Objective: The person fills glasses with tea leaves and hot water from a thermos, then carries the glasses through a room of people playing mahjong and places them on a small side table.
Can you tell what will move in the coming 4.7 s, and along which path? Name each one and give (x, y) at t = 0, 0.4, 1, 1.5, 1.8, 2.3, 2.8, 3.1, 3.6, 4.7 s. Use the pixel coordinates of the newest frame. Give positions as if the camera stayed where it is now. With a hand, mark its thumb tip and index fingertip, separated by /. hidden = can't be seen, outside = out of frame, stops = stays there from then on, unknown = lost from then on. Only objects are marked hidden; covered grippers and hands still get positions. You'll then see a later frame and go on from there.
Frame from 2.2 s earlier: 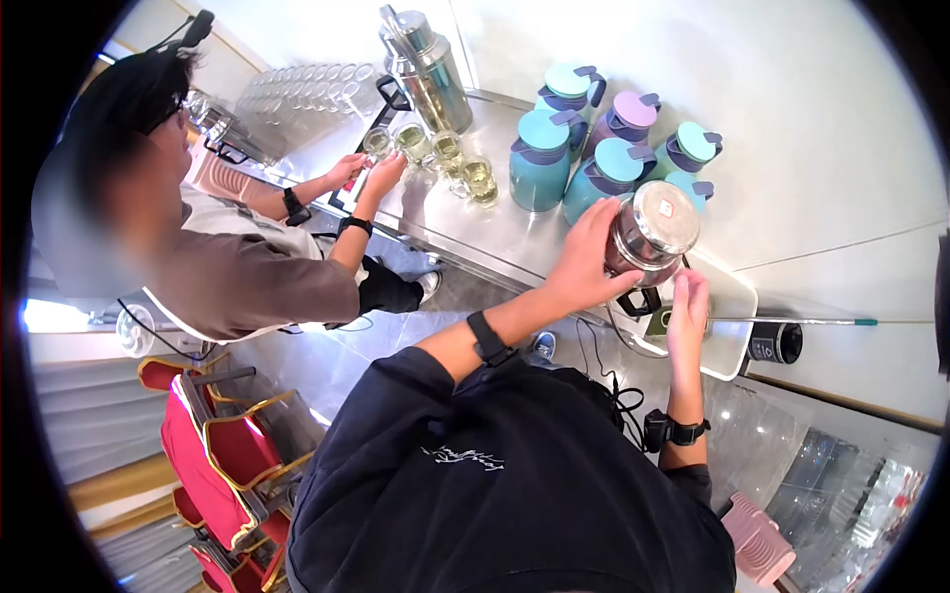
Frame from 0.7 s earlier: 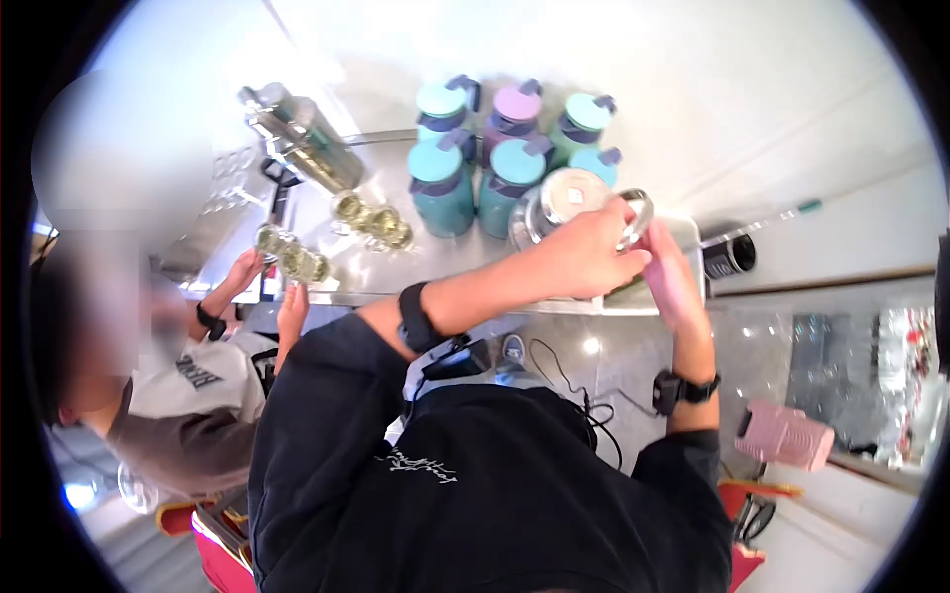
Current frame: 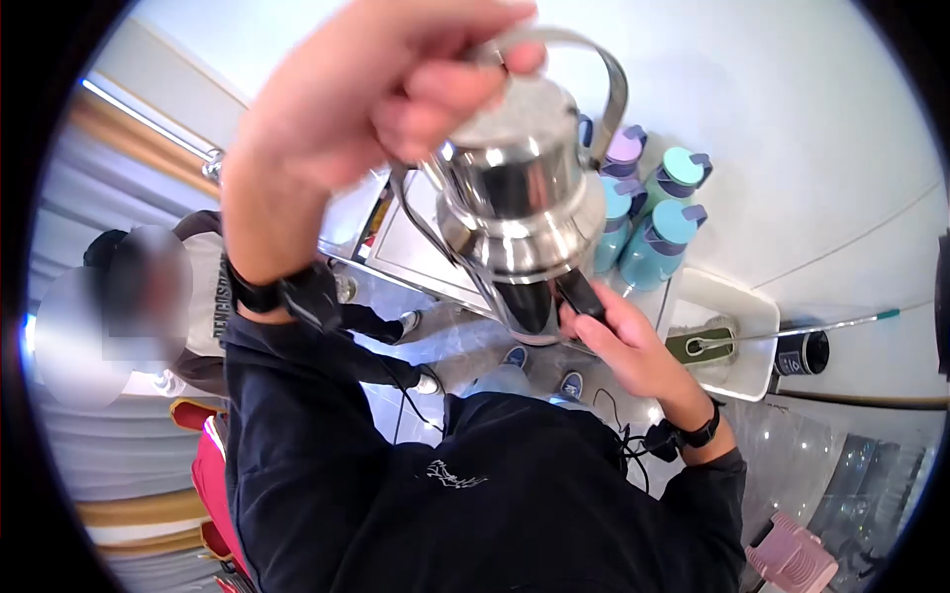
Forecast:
stainless steel thermos with black side handle: (520, 215) (497, 166) (474, 120) (462, 97) (467, 111) (474, 118) (484, 131) (489, 141) stops

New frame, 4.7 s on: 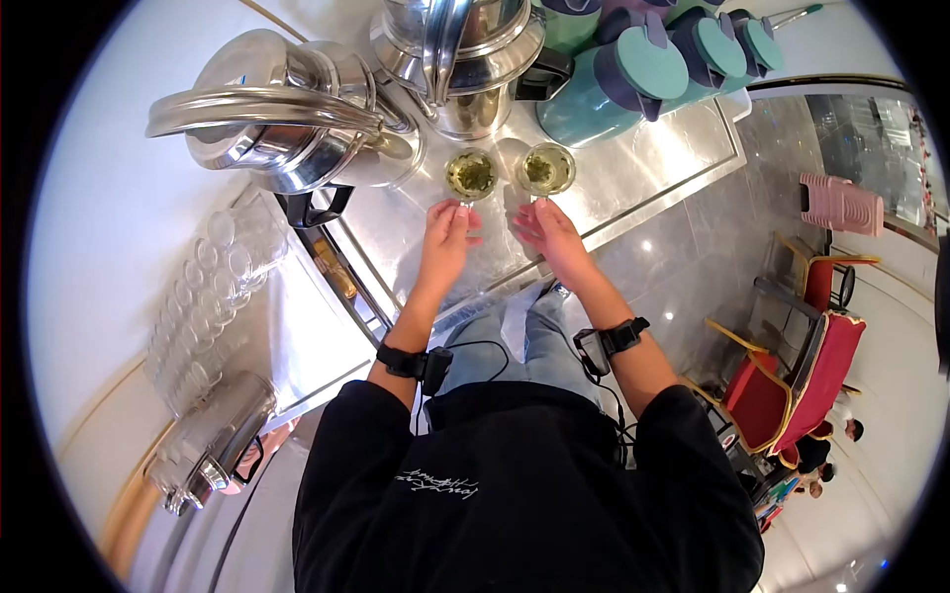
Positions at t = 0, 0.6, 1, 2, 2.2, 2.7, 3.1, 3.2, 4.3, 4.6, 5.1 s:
glass mug of green tea: (471, 175) (475, 179) (499, 199) (696, 444) (706, 469) (711, 510) (696, 534) (693, 543) (675, 575) stops
glass mug of green tea: (545, 170) (550, 171) (599, 203) (687, 490) (683, 509) (676, 541) (665, 555) (664, 561) (660, 583) stops
left hand: (462, 209)/(473, 208) (466, 205)/(475, 220) (479, 230)/(485, 243) (689, 446)/(681, 449) (701, 467)/(696, 469) (714, 504)/(712, 504) (702, 530)/(702, 529) (698, 538)/(699, 538) (678, 570)/(677, 570) stops
right hand: (543, 200)/(526, 215) (554, 202)/(547, 225) (597, 238)/(586, 258) (673, 494)/(661, 493) (668, 513)/(660, 510) (667, 539)/(663, 537) (660, 553)/(658, 549) (658, 559)/(658, 555) (654, 583)/(653, 582) stops

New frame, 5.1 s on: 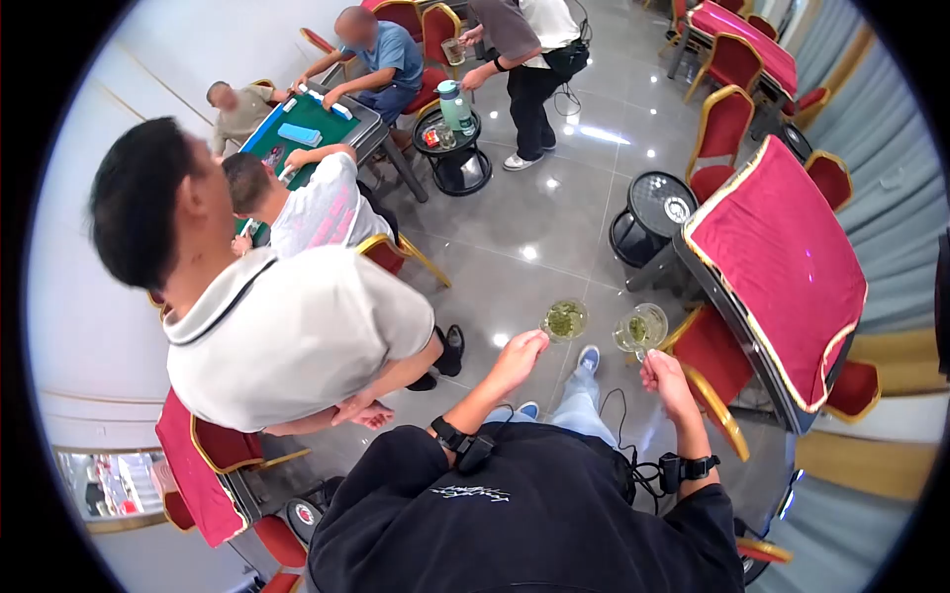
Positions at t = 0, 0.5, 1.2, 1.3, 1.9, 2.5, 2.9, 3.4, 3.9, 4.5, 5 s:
glass mug of green tea: (564, 320) (544, 178) (507, 91) (508, 84) (502, 111) (476, 268) (436, 346) (348, 355) (268, 373) (211, 409) (174, 402)
glass mug of green tea: (640, 329) (611, 165) (560, 78) (558, 71) (534, 96) (476, 208) (426, 280) (353, 284) (292, 310) (222, 365) (182, 372)
left hand: (543, 338)/(541, 351) (531, 198)/(537, 208) (502, 102)/(509, 109) (504, 96)/(511, 102) (509, 126)/(516, 132) (499, 281)/(514, 277) (459, 361)/(471, 359) (367, 367)/(378, 366) (278, 386)/(283, 386) (217, 421)/(221, 424) (177, 412)/(179, 415)
right hand: (652, 352)/(647, 371) (628, 175)/(633, 191) (576, 77)/(584, 88) (574, 72)/(582, 81) (552, 90)/(565, 96) (487, 187)/(504, 188) (439, 258)/(456, 256) (366, 266)/(386, 263) (301, 297)/(316, 292) (224, 359)/(235, 360) (183, 367)/(190, 368)

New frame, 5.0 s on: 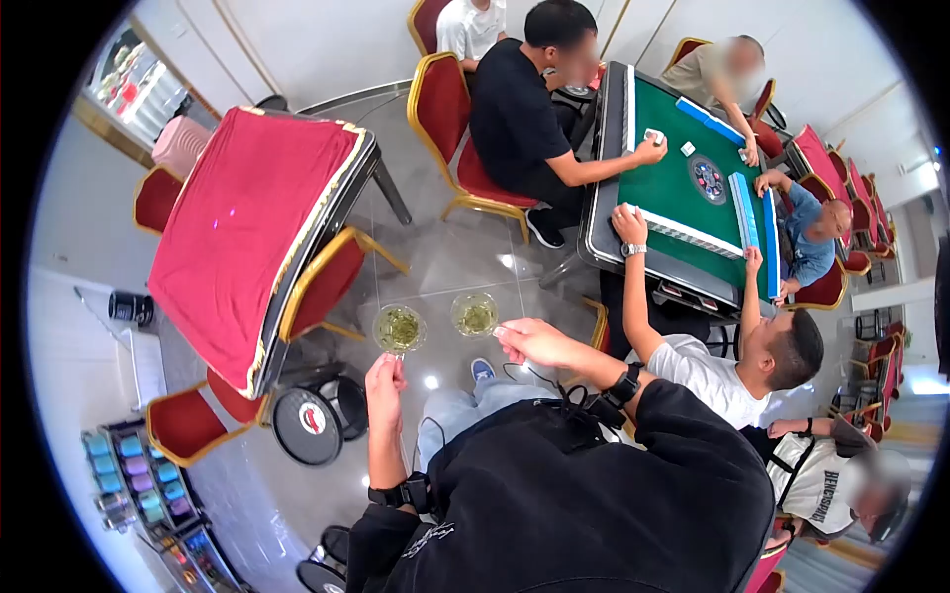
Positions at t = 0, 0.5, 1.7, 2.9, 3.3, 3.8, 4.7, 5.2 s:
glass mug of green tea: (398, 329) (370, 190) (469, 235) (662, 481) (717, 506) (766, 475) (811, 395) (813, 358)
glass mug of green tea: (475, 314) (437, 202) (512, 291) (647, 514) (699, 533) (757, 508) (817, 403) (830, 344)
left hand: (391, 356)/(396, 373) (353, 210)/(354, 223) (442, 236)/(434, 245) (651, 471)/(639, 472) (709, 503)/(702, 505) (759, 475)/(754, 480) (806, 404)/(805, 410) (811, 369)/(810, 374)
right hand: (498, 331)/(508, 349) (450, 216)/(454, 240) (508, 315)/(493, 334) (636, 530)/(621, 530) (690, 546)/(676, 548) (754, 520)/(745, 524) (820, 413)/(815, 419) (834, 353)/(831, 360)

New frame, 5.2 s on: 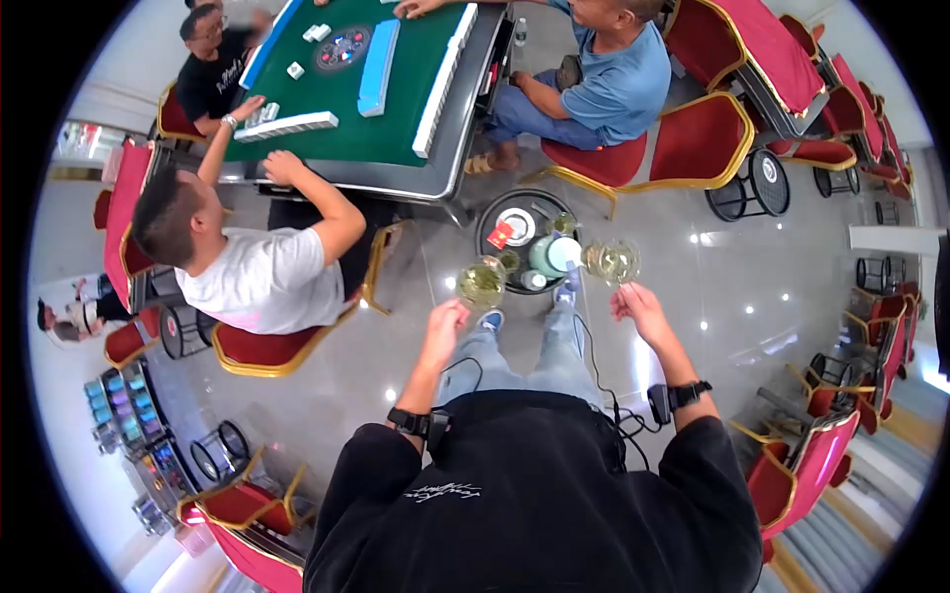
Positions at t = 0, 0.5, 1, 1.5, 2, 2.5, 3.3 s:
glass mug of green tea: (481, 283) (500, 282) (503, 294) (499, 289) (494, 282) (491, 262) (483, 230)
glass mug of green tea: (612, 261) (596, 190) (549, 184) (526, 197) (524, 199) (531, 199) (533, 201)
left hand: (458, 307)/(461, 319) (495, 312)/(499, 322) (504, 321)/(510, 320) (499, 313)/(506, 317) (493, 305)/(499, 307) (487, 284)/(491, 288) (471, 244)/(473, 251)
right hand: (625, 286)/(617, 302) (612, 204)/(613, 220) (567, 191)/(572, 201) (540, 197)/(544, 204) (538, 201)/(545, 208) (543, 199)/(551, 206) (547, 202)/(552, 205)

